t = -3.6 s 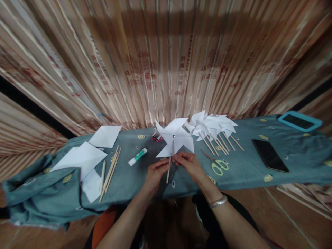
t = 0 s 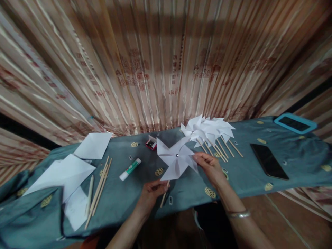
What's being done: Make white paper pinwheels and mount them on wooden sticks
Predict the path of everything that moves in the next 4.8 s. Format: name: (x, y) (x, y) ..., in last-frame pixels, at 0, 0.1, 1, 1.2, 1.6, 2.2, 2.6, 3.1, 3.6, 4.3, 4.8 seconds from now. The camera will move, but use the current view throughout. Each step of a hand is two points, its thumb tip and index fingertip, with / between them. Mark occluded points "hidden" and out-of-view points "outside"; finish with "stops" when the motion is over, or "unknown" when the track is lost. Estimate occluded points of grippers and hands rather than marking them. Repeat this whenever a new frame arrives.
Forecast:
white paper pinwheel on a wooden stick: (177, 158) (176, 157) (167, 151) (168, 149) (169, 151) (176, 155) (173, 153) (172, 153) (172, 152) (164, 144) (174, 133)
left hand: (170, 187)/(169, 182) (170, 186)/(169, 181) (166, 179)/(164, 175) (166, 179)/(165, 174) (166, 179)/(164, 175) (169, 183)/(168, 179) (167, 181)/(166, 176) (168, 182)/(167, 176) (169, 181)/(167, 176) (168, 173)/(167, 168) (172, 168)/(169, 161)
right hand: (194, 156)/(192, 157) (192, 157)/(191, 158) (170, 166)/(170, 170) (169, 166)/(170, 171) (199, 148)/(196, 151) (192, 149)/(187, 151) (189, 152)/(185, 154) (184, 156)/(182, 159) (178, 159)/(176, 163) (165, 177)/(168, 181) (175, 168)/(178, 175)

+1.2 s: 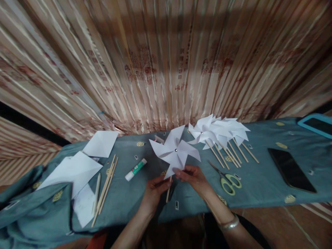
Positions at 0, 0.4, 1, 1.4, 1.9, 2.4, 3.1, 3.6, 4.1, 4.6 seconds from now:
white paper pinwheel on a wooden stick: (175, 152) (176, 153) (184, 158) (181, 156) (180, 156) (180, 155) (172, 146) (182, 135) (194, 134) (195, 134)
left hand: (173, 183)/(172, 177) (173, 183)/(171, 178) (176, 188)/(175, 182) (174, 186)/(172, 179) (175, 186)/(173, 180) (176, 185)/(174, 180) (176, 177)/(174, 171) (179, 172)/(176, 164) (182, 177)/(179, 169) (181, 177)/(178, 170)
right hand: (176, 171)/(177, 175) (210, 153)/(206, 154) (202, 153)/(196, 154) (199, 156)/(194, 158) (193, 161)/(191, 163) (187, 164)/(184, 167) (172, 181)/(175, 185) (182, 171)/(186, 179) (201, 161)/(204, 166) (202, 159)/(206, 164)

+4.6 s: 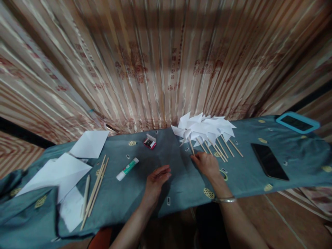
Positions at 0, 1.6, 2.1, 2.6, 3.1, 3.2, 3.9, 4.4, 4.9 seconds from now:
square sheet of white paper: (67, 171) (67, 171) (63, 177) (66, 176) (72, 175) (75, 174) (149, 164) (159, 191) (151, 181)
left hand: (171, 174)/(169, 167) (169, 198)/(171, 204) (170, 201)/(186, 216) (175, 204)/(183, 205) (170, 202)/(181, 202) (173, 207)/(182, 207) (168, 205)/(174, 208) (178, 247)/(180, 247) (147, 203)/(146, 182)

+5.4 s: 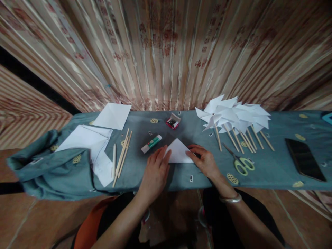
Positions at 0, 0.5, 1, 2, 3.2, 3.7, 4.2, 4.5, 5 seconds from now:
square sheet of white paper: (177, 154) (175, 153) (175, 153) (176, 153) (179, 155) (189, 143) (189, 153) (188, 153) (202, 171)
left hand: (168, 166)/(173, 153) (185, 186)/(183, 165) unknown
right hand: (187, 152)/(186, 154) (186, 151)/(186, 154) (186, 151)/(186, 154) (184, 159)/(187, 147) (200, 156)/(195, 151) (200, 149)/(199, 150) (194, 171)/(189, 170) (204, 167)/(189, 159) (214, 173)/(206, 170)

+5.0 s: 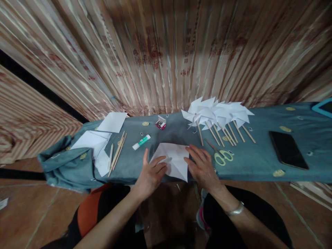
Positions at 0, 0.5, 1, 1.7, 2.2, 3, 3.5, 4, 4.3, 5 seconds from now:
square sheet of white paper: (173, 159) (171, 165) (168, 158) (166, 156) (166, 157) (166, 157) (165, 157) (167, 158) (168, 160) (166, 158)
left hand: (165, 169)/(169, 171) (162, 175)/(170, 169) (160, 162)/(161, 167) (169, 173)/(176, 162) (172, 181)/(174, 161) (173, 182)/(173, 162) (172, 183)/(173, 162) (169, 182)/(171, 163) (155, 185)/(156, 165) (154, 164)/(152, 151)
right hand: (189, 163)/(183, 161) (186, 173)/(177, 168) (183, 159)/(181, 163) (181, 155)/(182, 160) (181, 154)/(183, 160) (180, 153)/(182, 159) (175, 162)/(177, 150) (187, 160)/(186, 150) (193, 160)/(191, 150) (176, 159)/(176, 149)

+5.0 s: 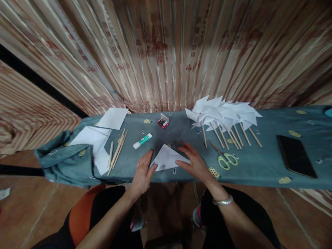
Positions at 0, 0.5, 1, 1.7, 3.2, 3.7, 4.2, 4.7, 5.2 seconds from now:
square sheet of white paper: (167, 158) (168, 155) (169, 159) (170, 146) (157, 146) (145, 130) (146, 135) (151, 136) (151, 137)
scissors with light green handles: (224, 157) (224, 157) (224, 157) (224, 157) (222, 169) (185, 157) (177, 173) stops
left hand: (155, 165)/(153, 151) (159, 153)/(160, 147) (160, 160)/(159, 165) (163, 152)/(161, 155) (144, 151)/(145, 149) (135, 137)/(137, 135) (135, 142)/(136, 146) (139, 143)/(139, 146) (139, 144)/(140, 147)
right hand: (178, 160)/(178, 150) (183, 152)/(180, 151) (183, 148)/(182, 140) (177, 147)/(176, 145) (225, 174)/(223, 169) (186, 159)/(182, 155) (178, 182)/(171, 169) (174, 182)/(169, 169) (174, 182)/(169, 170)

